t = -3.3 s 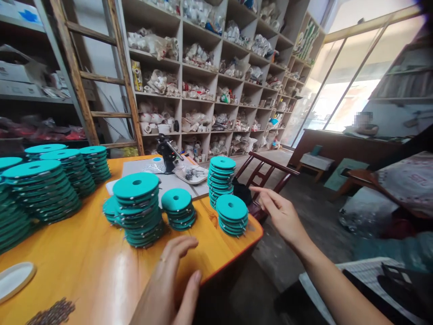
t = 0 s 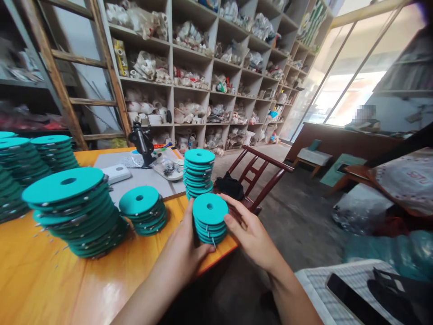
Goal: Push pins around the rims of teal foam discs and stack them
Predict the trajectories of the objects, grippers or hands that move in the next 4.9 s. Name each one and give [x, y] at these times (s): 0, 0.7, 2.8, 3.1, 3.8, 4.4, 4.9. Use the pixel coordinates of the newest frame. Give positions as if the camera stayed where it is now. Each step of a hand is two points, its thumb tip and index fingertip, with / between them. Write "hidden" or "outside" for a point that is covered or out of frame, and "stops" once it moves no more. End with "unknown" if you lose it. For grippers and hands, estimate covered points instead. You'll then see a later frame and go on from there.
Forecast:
teal foam disc with pins: [139, 200] [136, 202] [65, 323] [73, 314] [69, 314] [58, 317] [57, 317]
left hand: [211, 240]/[199, 197] [116, 320]/[126, 293] outside unknown
right hand: [224, 216]/[220, 195] [122, 219]/[120, 200] outside outside outside outside outside

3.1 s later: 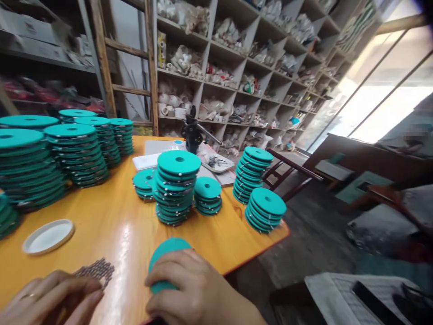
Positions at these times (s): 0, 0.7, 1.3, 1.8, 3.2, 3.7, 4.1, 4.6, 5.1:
right hand: [150, 308]/[152, 308] [153, 280]/[149, 292] [155, 271]/[152, 285] [153, 273]/[152, 287] [155, 273]/[152, 286] [141, 292]/[134, 285] [151, 290]/[137, 282] [156, 275]/[151, 285] [163, 277]/[158, 290]

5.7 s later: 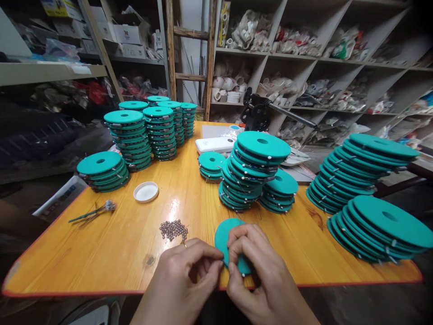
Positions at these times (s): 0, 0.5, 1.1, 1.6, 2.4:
teal foam disc with pins: [234, 246] [233, 245] [235, 247] [240, 245] [231, 293]
left hand: [219, 260]/[225, 269] [216, 260]/[221, 268] [206, 266]/[218, 283] [221, 274]/[232, 284] [215, 247]/[239, 254]
right hand: [238, 259]/[236, 270] [234, 254]/[230, 263] [235, 267]/[226, 274] [250, 265]/[261, 229] [239, 257]/[224, 256]

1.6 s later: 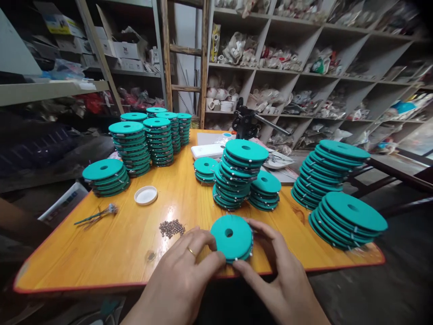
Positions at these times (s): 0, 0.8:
teal foam disc with pins: [231, 237] [222, 271]
left hand: [214, 262]/[224, 270] [209, 237]/[228, 241]
right hand: [240, 254]/[248, 222] [228, 243]/[215, 242]

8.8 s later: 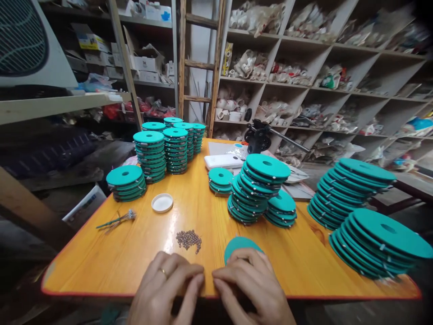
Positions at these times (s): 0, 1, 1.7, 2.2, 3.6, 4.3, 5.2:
left hand: [191, 272]/[198, 269] [215, 264]/[214, 271] [215, 267]/[215, 272] [215, 265]/[214, 272] [215, 270]/[212, 277] [217, 270]/[213, 274] [227, 279]/[236, 269]
right hand: [223, 277]/[219, 284] [235, 267]/[233, 278] [235, 269]/[232, 279] [235, 268]/[232, 279] [234, 268]/[233, 278] [233, 271]/[229, 282] [239, 276]/[234, 277]

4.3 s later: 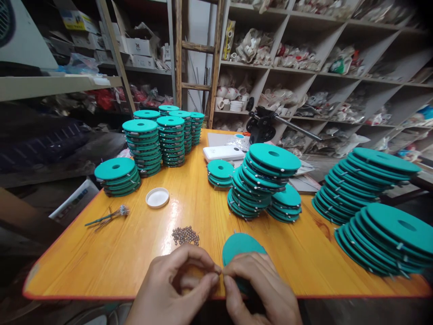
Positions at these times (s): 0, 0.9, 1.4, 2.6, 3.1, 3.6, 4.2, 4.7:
teal foam disc with pins: [244, 259] [244, 263] [244, 261] [244, 259] [248, 264] [251, 261] [257, 265] [263, 265]
left hand: [215, 272]/[211, 274] [226, 282]/[237, 270] [229, 274]/[236, 280] [230, 279]/[231, 296] [226, 297]/[237, 313] [237, 276]/[251, 292] [233, 247]/[249, 262] [247, 251]/[261, 267]
right hand: [233, 273]/[228, 285] [239, 279]/[234, 281] [251, 274]/[250, 286] [251, 281]/[235, 285] [262, 294]/[266, 251] [266, 286]/[265, 248] [253, 291]/[259, 256] [289, 276]/[284, 283]

